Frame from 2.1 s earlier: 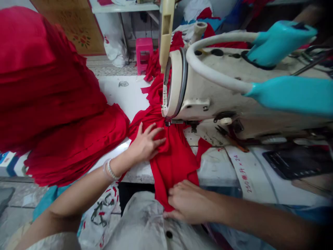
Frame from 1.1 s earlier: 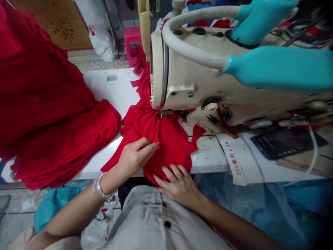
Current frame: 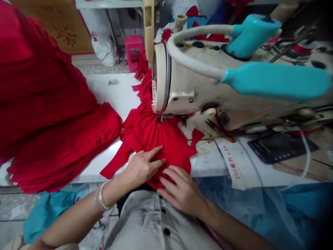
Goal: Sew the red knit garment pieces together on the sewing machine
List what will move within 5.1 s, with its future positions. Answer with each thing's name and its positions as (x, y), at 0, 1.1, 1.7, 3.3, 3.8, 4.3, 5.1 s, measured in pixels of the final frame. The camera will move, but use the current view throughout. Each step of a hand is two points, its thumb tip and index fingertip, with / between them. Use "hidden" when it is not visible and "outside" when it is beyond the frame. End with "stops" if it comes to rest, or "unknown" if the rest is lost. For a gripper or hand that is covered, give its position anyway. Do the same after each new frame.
red knit garment piece with straps: (158, 142) (156, 138) (163, 133) (161, 129) (133, 103) stops
red knit garment piece with straps: (13, 38) (13, 38) (13, 38) (13, 38) (13, 38) outside (135, 156)
left hand: (159, 163)/(162, 160) (153, 131)/(160, 129) (154, 130)/(153, 126) (151, 122)/(149, 116) (57, 55)/(39, 40) (99, 98)/(103, 109) (140, 120)/(141, 124)
right hand: (160, 182)/(158, 175) (165, 150)/(159, 144) (172, 128)/(170, 131) unknown

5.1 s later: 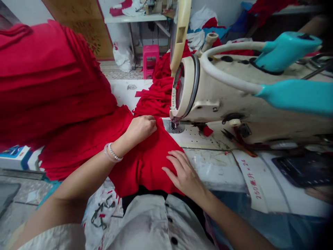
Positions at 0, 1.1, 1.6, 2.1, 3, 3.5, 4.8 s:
red knit garment piece with straps: (148, 158) (154, 160) (154, 160) (179, 170) (175, 157) (171, 155) (192, 159)
long red knit fabric panel: (86, 140) (86, 140) (86, 140) (86, 140) (86, 140) (93, 137) (144, 145)
left hand: (155, 124)/(155, 127) (161, 156)/(165, 159) (161, 156)/(171, 154) (142, 162)/(146, 133) (149, 159)/(159, 130) (109, 123)/(109, 124) (157, 125)/(157, 125)
right hand: (166, 166)/(164, 156) (175, 172)/(165, 166) (171, 164)/(162, 160) (238, 183)/(228, 177) (190, 167)/(203, 177) (158, 154)/(159, 160) (156, 165)/(147, 160)

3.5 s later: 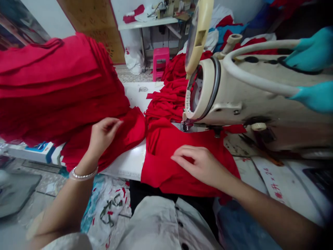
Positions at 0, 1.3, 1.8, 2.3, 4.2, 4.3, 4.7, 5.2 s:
red knit garment piece with straps: (185, 158) (207, 163) (194, 158) (193, 156) hidden hidden (185, 146) (184, 153)
long red knit fabric panel: (112, 137) (159, 145) (149, 145) (148, 145) hidden hidden hidden hidden
left hand: (123, 124)/(123, 125) (171, 127)/(171, 127) (185, 131)/(183, 127) unknown
right hand: (171, 156)/(172, 162) (169, 166)/(160, 161) (191, 159)/(185, 160) (188, 161)/(183, 161) outside/(325, 154) (307, 164)/(300, 155) (194, 140)/(193, 139) (189, 142)/(187, 129)

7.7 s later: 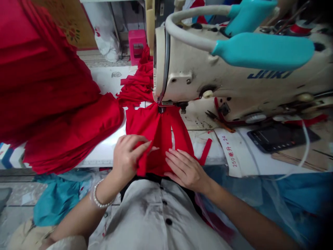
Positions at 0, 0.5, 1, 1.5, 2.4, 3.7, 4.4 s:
red knit garment piece with straps: (159, 139) (160, 138) (159, 135) (161, 139) (161, 140) (154, 133) (154, 135)
left hand: (152, 148)/(153, 144) (155, 158)/(161, 151) (154, 155)/(160, 152) (152, 141)/(160, 136) (154, 133)/(157, 130) (159, 156)/(161, 152) (155, 144)/(158, 141)
right hand: (167, 171)/(165, 162) (166, 173)/(164, 167) (169, 160)/(164, 156) (169, 122)/(161, 116) (162, 181)/(160, 175) (155, 182)/(154, 164) (167, 127)/(160, 119)

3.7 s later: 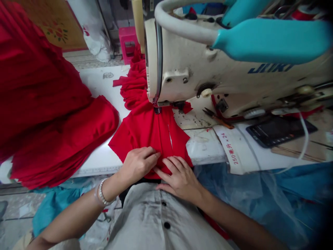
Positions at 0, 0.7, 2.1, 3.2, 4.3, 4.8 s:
red knit garment piece with straps: (152, 135) (152, 137) (156, 131) (162, 125) (158, 120) (132, 86)
left hand: (158, 159)/(160, 154) (154, 147)/(157, 143) (153, 123)/(152, 124) (147, 124)/(156, 119) (150, 128)/(149, 118) (136, 98)/(142, 93)
right hand: (156, 186)/(154, 167) (164, 127)/(157, 120) unknown

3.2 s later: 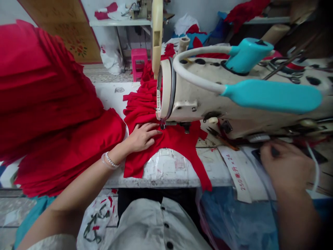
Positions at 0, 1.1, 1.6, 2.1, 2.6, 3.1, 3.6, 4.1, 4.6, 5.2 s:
red knit garment piece with straps: (166, 141) (163, 135) (141, 102) (141, 110) (160, 149) (161, 146) (159, 149) (161, 145) (161, 141) (161, 140)
left hand: (152, 138)/(161, 134) (155, 143)/(155, 133) (144, 113)/(150, 108) (148, 129)/(150, 121) (158, 146)/(158, 142) (159, 150)/(150, 129) (163, 158)/(155, 134) (162, 155)/(164, 141) (162, 148)/(163, 136) (160, 147)/(164, 138)
right hand: (269, 143)/(262, 139) (175, 138)/(175, 130) unknown

